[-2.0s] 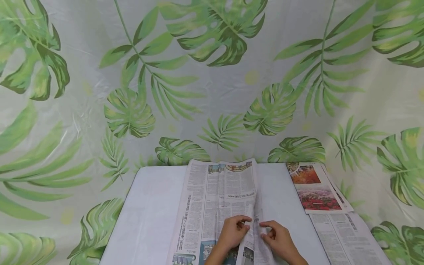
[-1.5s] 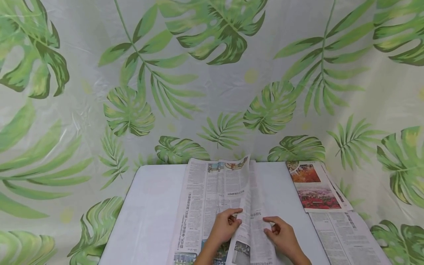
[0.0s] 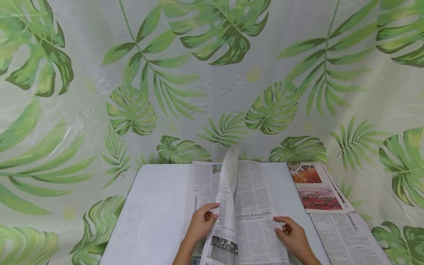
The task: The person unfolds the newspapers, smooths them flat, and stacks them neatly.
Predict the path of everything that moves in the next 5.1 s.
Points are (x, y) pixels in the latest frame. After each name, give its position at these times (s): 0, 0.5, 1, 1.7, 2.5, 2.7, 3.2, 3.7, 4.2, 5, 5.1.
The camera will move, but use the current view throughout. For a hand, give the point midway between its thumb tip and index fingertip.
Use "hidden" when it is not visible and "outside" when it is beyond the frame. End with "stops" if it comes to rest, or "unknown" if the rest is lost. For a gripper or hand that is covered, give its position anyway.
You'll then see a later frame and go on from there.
black-and-white text newspaper: (232, 213) (233, 213) (234, 214) (230, 214) (222, 214) (219, 214) (215, 215) (209, 214) stops
left hand: (221, 208) (211, 209) (200, 209) (188, 211) (169, 214) (165, 216) (156, 220) (143, 225) (128, 227) (120, 232) (121, 231)
right hand: (276, 222) (280, 222) (285, 223) (287, 223) (291, 224) (292, 225) (294, 226) (295, 227) (297, 228) (302, 229) (301, 228)

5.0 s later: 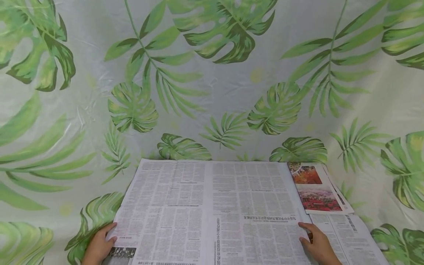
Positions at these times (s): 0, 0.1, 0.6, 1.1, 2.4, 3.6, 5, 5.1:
newspaper with colorful flower photos: (318, 188) (318, 188) (318, 188) (318, 188) (318, 188) (318, 188) (307, 183) (303, 183)
left hand: (120, 229) (120, 228) (120, 227) (120, 226) (154, 207) (186, 208) stops
right hand: (301, 229) (301, 229) (301, 227) (304, 226) (304, 206) (306, 205) (303, 194) (300, 195)

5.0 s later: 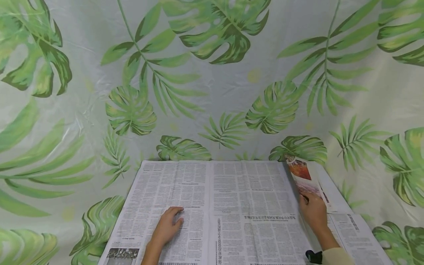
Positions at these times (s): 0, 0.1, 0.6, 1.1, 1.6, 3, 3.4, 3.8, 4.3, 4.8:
newspaper with colorful flower photos: (307, 183) (302, 182) (283, 183) (266, 188) (250, 191) (239, 202) (237, 201) (233, 202) (227, 204) (224, 205)
left hand: (188, 212) (188, 212) (194, 211) (202, 212) (211, 213) (221, 214) (221, 215) (220, 216) (212, 217) (210, 219)
right hand: (303, 193) (300, 194) (284, 196) (264, 203) (246, 208) (269, 211) (264, 215) (257, 215) (251, 218) (249, 221)

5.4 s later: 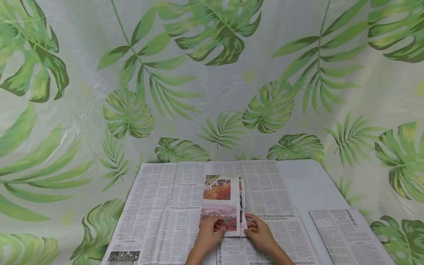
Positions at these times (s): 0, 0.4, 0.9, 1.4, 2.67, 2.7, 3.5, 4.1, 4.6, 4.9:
left hand: (227, 222) (236, 224) (242, 226) (239, 226) (236, 225) (236, 224) (222, 216) (210, 211) (199, 210) (191, 211)
right hand: (247, 220) (245, 221) (244, 223) (242, 222) (243, 225) (243, 225) (248, 222) (253, 223) (257, 224) (259, 224)

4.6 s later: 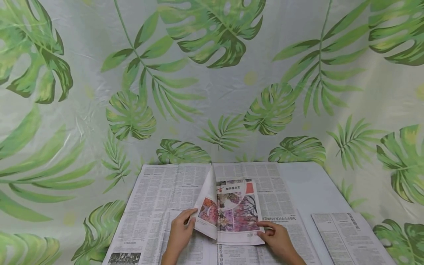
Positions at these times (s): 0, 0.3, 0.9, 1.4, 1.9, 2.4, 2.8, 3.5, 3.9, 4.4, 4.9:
newspaper with colorful flower photos: (225, 210) (222, 210) (220, 210) (221, 212) (222, 214) (223, 215) (225, 218) (227, 222) stops
left hand: (200, 212) (192, 213) (186, 216) (183, 223) (183, 229) (184, 226) (186, 227) (191, 229) (190, 224) (190, 222) (189, 220)
right hand: (259, 227) (260, 227) (262, 228) (263, 229) (266, 226) (267, 228) (271, 232) (275, 230) (277, 226) (271, 222) (269, 220)

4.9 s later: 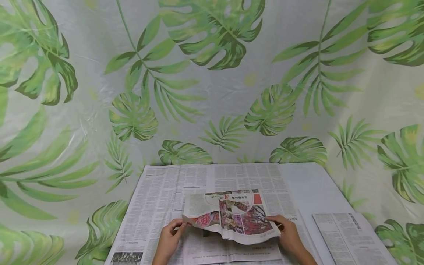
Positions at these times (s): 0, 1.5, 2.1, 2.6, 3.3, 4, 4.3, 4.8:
left hand: (190, 220) (183, 210) (181, 204) (183, 201) (186, 205) (188, 206) stops
right hand: (270, 220) (276, 215) (277, 210) (276, 210) (272, 212) (270, 211) stops

